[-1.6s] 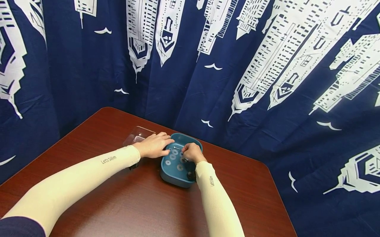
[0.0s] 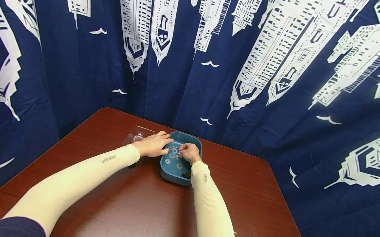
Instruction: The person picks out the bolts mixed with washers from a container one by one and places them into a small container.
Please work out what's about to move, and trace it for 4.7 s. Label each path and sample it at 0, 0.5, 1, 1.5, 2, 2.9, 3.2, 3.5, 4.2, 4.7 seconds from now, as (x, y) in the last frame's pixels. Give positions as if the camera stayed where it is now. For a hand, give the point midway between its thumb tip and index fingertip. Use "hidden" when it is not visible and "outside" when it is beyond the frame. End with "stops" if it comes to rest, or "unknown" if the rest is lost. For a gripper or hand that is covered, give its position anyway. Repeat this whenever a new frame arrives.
small silver bolt: (180, 153) (180, 152) (179, 152) (179, 151) (179, 151) (178, 147) (178, 145) (178, 142) (174, 137) (169, 135)
left hand: (175, 145) (175, 146) (176, 145) (175, 145) (175, 146) (176, 146) (176, 146) (176, 147) (172, 144) (165, 140)
right hand: (183, 154) (183, 153) (183, 153) (183, 153) (182, 152) (182, 149) (182, 146) (182, 143) (178, 138) (173, 136)

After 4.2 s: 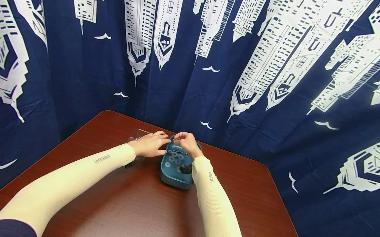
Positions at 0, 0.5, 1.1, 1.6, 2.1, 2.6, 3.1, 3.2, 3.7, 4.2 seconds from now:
small silver bolt: (175, 140) (169, 138) (165, 136) (160, 135) (156, 134) (152, 135) (150, 134) (149, 134) (147, 135) (145, 137)
left hand: (173, 147) (165, 143) (157, 139) (148, 136) (142, 135) (139, 137) stops
right hand: (178, 141) (174, 139) (169, 137) (164, 136) (160, 136) (157, 136) (154, 135) (154, 135) (151, 137) (150, 138)

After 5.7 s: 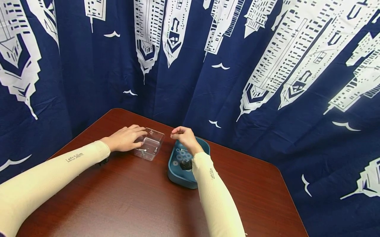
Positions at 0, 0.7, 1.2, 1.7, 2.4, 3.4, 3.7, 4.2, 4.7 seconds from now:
left hand: (149, 138) (153, 137) (159, 137) (166, 139) (177, 142) (184, 147) stops
right hand: (175, 135) (184, 138) (188, 139) (191, 141) (193, 144) (193, 147) (193, 149) stops

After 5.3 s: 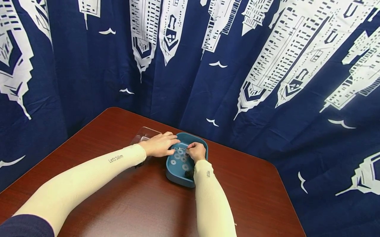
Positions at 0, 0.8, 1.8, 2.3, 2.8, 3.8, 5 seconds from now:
small silver bolt: (185, 149) (186, 149) (187, 146) (187, 146) (187, 143) (184, 137) (173, 135)
right hand: (191, 150) (191, 150) (191, 148) (192, 147) (192, 142) (189, 137) (178, 134)

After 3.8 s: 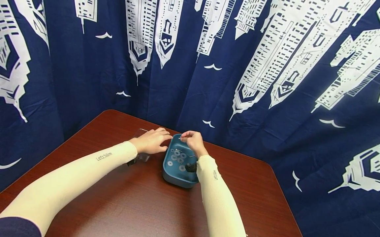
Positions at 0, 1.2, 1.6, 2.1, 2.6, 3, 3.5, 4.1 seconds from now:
small silver bolt: (180, 138) (169, 136) (166, 136) (160, 136) (156, 135) stops
left hand: (174, 143) (155, 137) (151, 136) (145, 136) (140, 138) stops
right hand: (185, 138) (174, 136) (171, 136) (165, 135) (160, 136) stops

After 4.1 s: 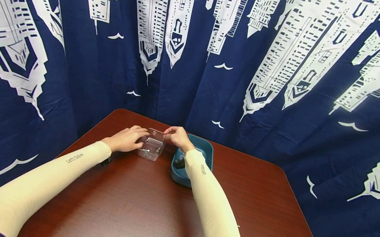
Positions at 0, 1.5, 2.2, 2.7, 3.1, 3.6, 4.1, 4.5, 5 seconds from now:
left hand: (150, 139) (153, 137) (161, 138) (171, 139) (177, 141) (185, 145) (188, 148) unknown
right hand: (168, 136) (186, 140) (193, 142) (199, 144) (200, 145) (203, 147) (203, 148) (202, 151) (203, 153)

